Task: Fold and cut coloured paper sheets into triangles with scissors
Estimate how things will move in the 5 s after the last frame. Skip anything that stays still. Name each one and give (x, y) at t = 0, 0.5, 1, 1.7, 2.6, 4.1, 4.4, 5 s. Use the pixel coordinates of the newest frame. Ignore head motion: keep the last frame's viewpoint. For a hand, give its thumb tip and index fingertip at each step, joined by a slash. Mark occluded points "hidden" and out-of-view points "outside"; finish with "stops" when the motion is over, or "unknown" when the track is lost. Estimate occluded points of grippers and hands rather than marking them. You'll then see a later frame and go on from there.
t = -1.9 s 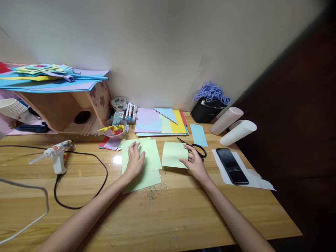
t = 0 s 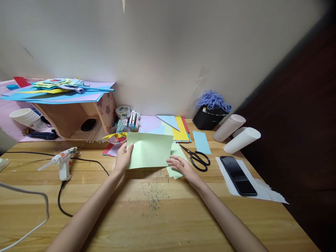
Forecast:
light green paper sheet: (149, 150) (157, 151) (165, 159) (165, 162) (166, 162) (165, 166) (162, 165) (161, 160)
left hand: (134, 144)/(135, 143) (140, 149)/(143, 148) (159, 156)/(162, 159) (159, 154)/(162, 158) (160, 155)/(162, 160) (160, 155)/(158, 163) (158, 153)/(158, 158) (159, 158)/(161, 163)
right hand: (175, 160)/(170, 156) (177, 156)/(176, 154) (169, 174)/(162, 171) (169, 170)/(175, 154) (171, 155)/(170, 153) (178, 147)/(177, 153) (170, 156)/(171, 159) (169, 156)/(171, 163)

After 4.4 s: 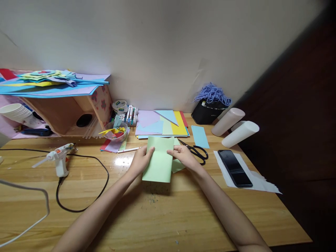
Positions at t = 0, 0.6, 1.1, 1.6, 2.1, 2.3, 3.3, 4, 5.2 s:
light green paper sheet: (159, 160) (159, 155) (160, 148) (159, 147) (157, 144) (156, 142) (164, 140) (164, 138) (165, 143)
left hand: (156, 148)/(156, 153) (157, 153)/(159, 157) (157, 153)/(159, 155) (155, 151)/(156, 154) (154, 148)/(154, 152) (154, 147)/(153, 149) (164, 155)/(162, 165) (163, 154)/(161, 165) (154, 155)/(153, 158)
right hand: (168, 151)/(169, 154) (167, 150)/(169, 158) (167, 150)/(168, 156) (164, 155)/(164, 160) (163, 160)/(162, 162) (163, 156)/(162, 162) (172, 145)/(175, 156) (168, 152)/(168, 154) (174, 147)/(174, 146)

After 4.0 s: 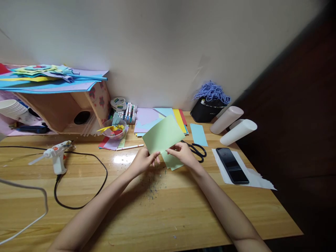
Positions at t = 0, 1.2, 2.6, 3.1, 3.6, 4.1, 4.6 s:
light green paper sheet: (163, 136) (164, 141) (158, 148) (158, 157) (159, 163) stops
left hand: (161, 152)/(160, 162) (152, 152)/(152, 156) (149, 147)/(142, 141) (159, 155)/(156, 148) (143, 155)/(144, 144) (154, 154)/(157, 146) (154, 154)/(157, 146)
right hand: (167, 150)/(167, 152) (173, 145)/(173, 144) (167, 147)/(170, 136) (162, 149)/(154, 149) (171, 156)/(169, 154) (175, 149)/(178, 154) (178, 153)/(180, 158)

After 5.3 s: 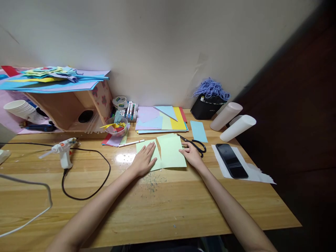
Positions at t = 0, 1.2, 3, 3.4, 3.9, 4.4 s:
light green paper sheet: (149, 155) (158, 160) (159, 163) (159, 163) (159, 154) (157, 144)
left hand: (156, 159)/(157, 145) (147, 152)/(139, 146) (130, 189)/(141, 173) (152, 161)/(150, 159) (154, 152)/(156, 147) (153, 147)/(154, 142)
right hand: (179, 150)/(180, 144) (170, 152)/(168, 150) (169, 154)/(170, 150) (167, 157)/(167, 152) (168, 153)/(166, 149) (161, 147)/(161, 140)

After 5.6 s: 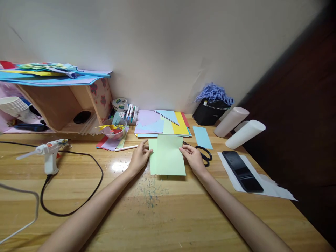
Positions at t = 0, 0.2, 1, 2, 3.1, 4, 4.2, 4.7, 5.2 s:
light green paper sheet: (167, 157) (170, 168) (166, 169) (166, 170) (165, 169) (166, 168) (166, 169) (164, 177) (161, 177)
small light green paper piece: (154, 144) (162, 149) stops
left hand: (152, 150)/(150, 139) (154, 154)/(156, 149) (153, 157)/(155, 148) (159, 161)/(164, 153) (162, 169)/(166, 156) (167, 171)/(166, 156) (160, 159)/(157, 149) (170, 168)/(164, 171) (169, 165)/(164, 167)
right hand: (180, 149)/(179, 149) (178, 157)/(178, 157) (175, 172)/(164, 169) (174, 173)/(166, 170) (176, 178)/(168, 167) (172, 169)/(176, 166) (173, 170)/(178, 171) (177, 164)/(176, 163) (178, 163)/(181, 165)

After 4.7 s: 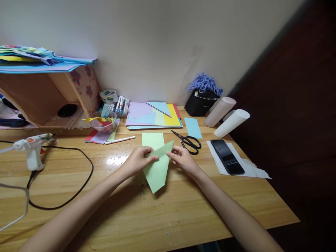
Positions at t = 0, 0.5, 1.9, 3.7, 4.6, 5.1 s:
light green paper sheet: (157, 168) (154, 168) (154, 175) (154, 165) stops
left hand: (159, 157)/(155, 161) (158, 154)/(155, 157) (163, 153)/(157, 154) unknown
right hand: (167, 153)/(166, 153) (168, 152)/(171, 154) (160, 157)/(161, 162) unknown

